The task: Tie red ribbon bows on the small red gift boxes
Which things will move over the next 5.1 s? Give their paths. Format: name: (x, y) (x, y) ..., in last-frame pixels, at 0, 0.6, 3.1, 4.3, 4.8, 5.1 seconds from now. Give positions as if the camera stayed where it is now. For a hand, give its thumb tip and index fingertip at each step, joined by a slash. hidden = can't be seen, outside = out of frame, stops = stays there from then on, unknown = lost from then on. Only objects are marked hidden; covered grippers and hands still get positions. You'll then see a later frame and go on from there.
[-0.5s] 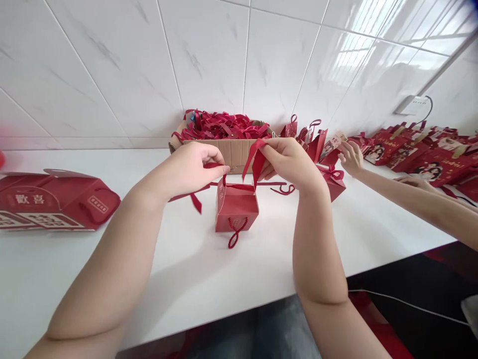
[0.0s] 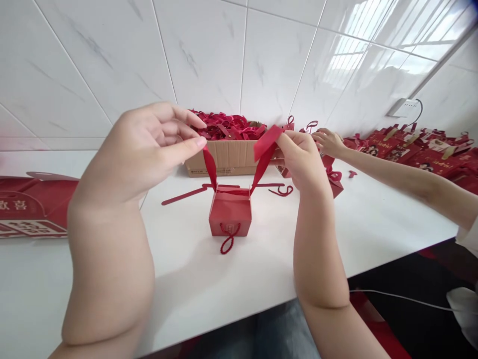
red satin ribbon: (258, 172) (229, 148) (232, 188) (232, 198) (236, 193) (235, 191)
left hand: (205, 145)/(206, 134) (233, 141)/(231, 121) (202, 182)/(192, 187) (185, 192)/(179, 197) (234, 208)/(227, 193) (236, 214)/(224, 200)
right hand: (272, 132)/(269, 151) (227, 145)/(243, 163) (262, 185)/(270, 196) (269, 199)/(277, 204) (241, 193)/(261, 186) (233, 195)/(254, 189)

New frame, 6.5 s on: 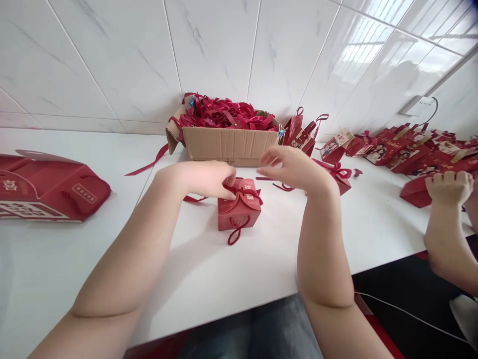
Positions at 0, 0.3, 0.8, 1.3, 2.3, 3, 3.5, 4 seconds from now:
left hand: (235, 201)/(226, 193) (235, 199)/(223, 196) (237, 201)/(223, 194) (236, 202)/(223, 195) (236, 200)/(221, 199) (230, 203)/(213, 194) (231, 205)/(210, 198) (231, 206)/(211, 200)
right hand: (259, 173)/(262, 166) (250, 196)/(253, 195) (249, 196)/(258, 196) (245, 193)/(250, 193) (248, 192)/(253, 193) (251, 196)/(256, 196) (242, 200)/(255, 190) (259, 202)/(263, 196)

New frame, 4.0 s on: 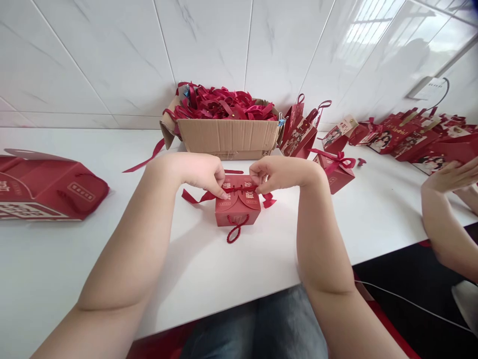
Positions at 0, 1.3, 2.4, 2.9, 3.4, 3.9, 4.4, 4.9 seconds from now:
red satin ribbon: (237, 188) (246, 169) (243, 179) (241, 177) (241, 175) (240, 178) stops
left hand: (231, 200)/(210, 194) (248, 179)/(234, 183) (242, 169)/(248, 166) (237, 167)/(249, 162) (239, 167)/(250, 165) (247, 179)/(242, 172) (244, 176)/(241, 177) (244, 175)/(237, 176)
right hand: (260, 195)/(264, 189) (254, 163)/(252, 165) (243, 180)/(252, 176) (247, 178)/(254, 191) (239, 179)/(246, 188) (240, 181)/(237, 182) (243, 183)/(240, 179) (242, 182)/(238, 176)

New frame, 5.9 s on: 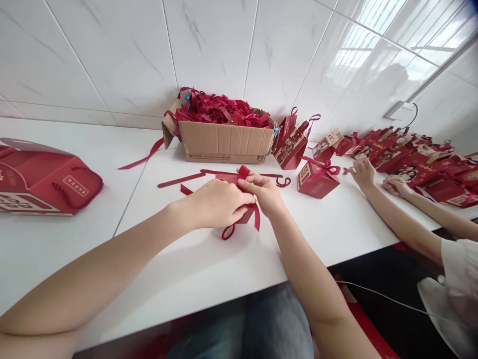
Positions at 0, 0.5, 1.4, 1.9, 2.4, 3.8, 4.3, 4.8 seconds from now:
small red gift box with cord handles: (241, 209) (233, 202) (234, 201) (234, 203) (235, 209) (232, 210) stops
red satin ribbon: (244, 177) (236, 185) (236, 188) (238, 187) (240, 195) (237, 187) stops
right hand: (239, 181)/(242, 188) (239, 181)/(245, 189) (239, 180)/(244, 188) (240, 182)/(239, 182) (247, 192)/(245, 195) (234, 189)/(236, 202) (235, 187)/(243, 178) (234, 188)/(236, 190)

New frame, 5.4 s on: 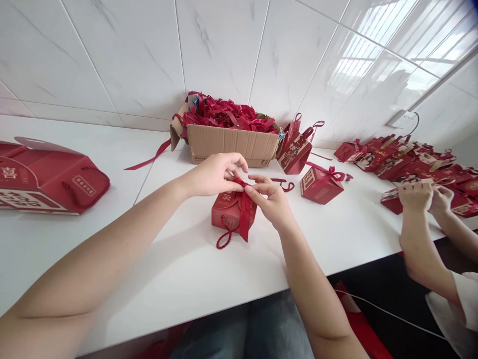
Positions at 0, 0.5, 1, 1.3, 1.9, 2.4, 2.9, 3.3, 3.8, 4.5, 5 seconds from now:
left hand: (248, 189)/(246, 176) (245, 184)/(246, 175) (246, 188)/(246, 176) (244, 187)/(244, 175) (245, 187)/(249, 169) (244, 189)/(250, 168) (244, 187)/(248, 168) (246, 187)/(248, 168) (247, 187)/(249, 168) (248, 187)/(249, 167) (250, 187)/(251, 163)
right hand: (245, 188)/(241, 194) (242, 192)/(241, 193) (256, 183)/(255, 185) (247, 193)/(256, 192) (248, 193)/(248, 193) (248, 195)/(245, 192) (247, 195)/(239, 194) (250, 192)/(244, 195) (247, 193)/(243, 197) (247, 198)/(242, 198) (252, 194)/(248, 171)

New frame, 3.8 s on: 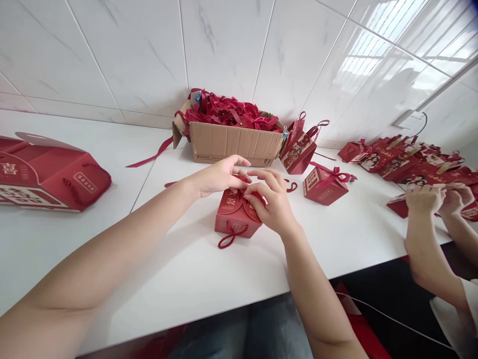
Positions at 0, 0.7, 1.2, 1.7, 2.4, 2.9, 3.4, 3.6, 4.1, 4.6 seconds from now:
red satin ribbon: (242, 189) (242, 189) (247, 193) (245, 197) (242, 196) (242, 202) (236, 201) stops
left hand: (250, 187)/(252, 168) (251, 187)/(252, 167) (253, 187)/(254, 162) (247, 191)/(264, 165) (235, 192)/(233, 180) (235, 200)/(233, 200) (229, 195)/(224, 197) (226, 195)/(221, 197) (224, 194)/(219, 194) (221, 194)/(214, 193)
right hand: (250, 193)/(246, 197) (249, 198)/(244, 198) (255, 194)/(251, 170) (253, 192)/(266, 208) (253, 200)/(245, 181) (250, 204)/(249, 189) (254, 201)/(240, 201) (257, 201)/(238, 202) (259, 201)/(238, 202) (259, 203)/(235, 198)

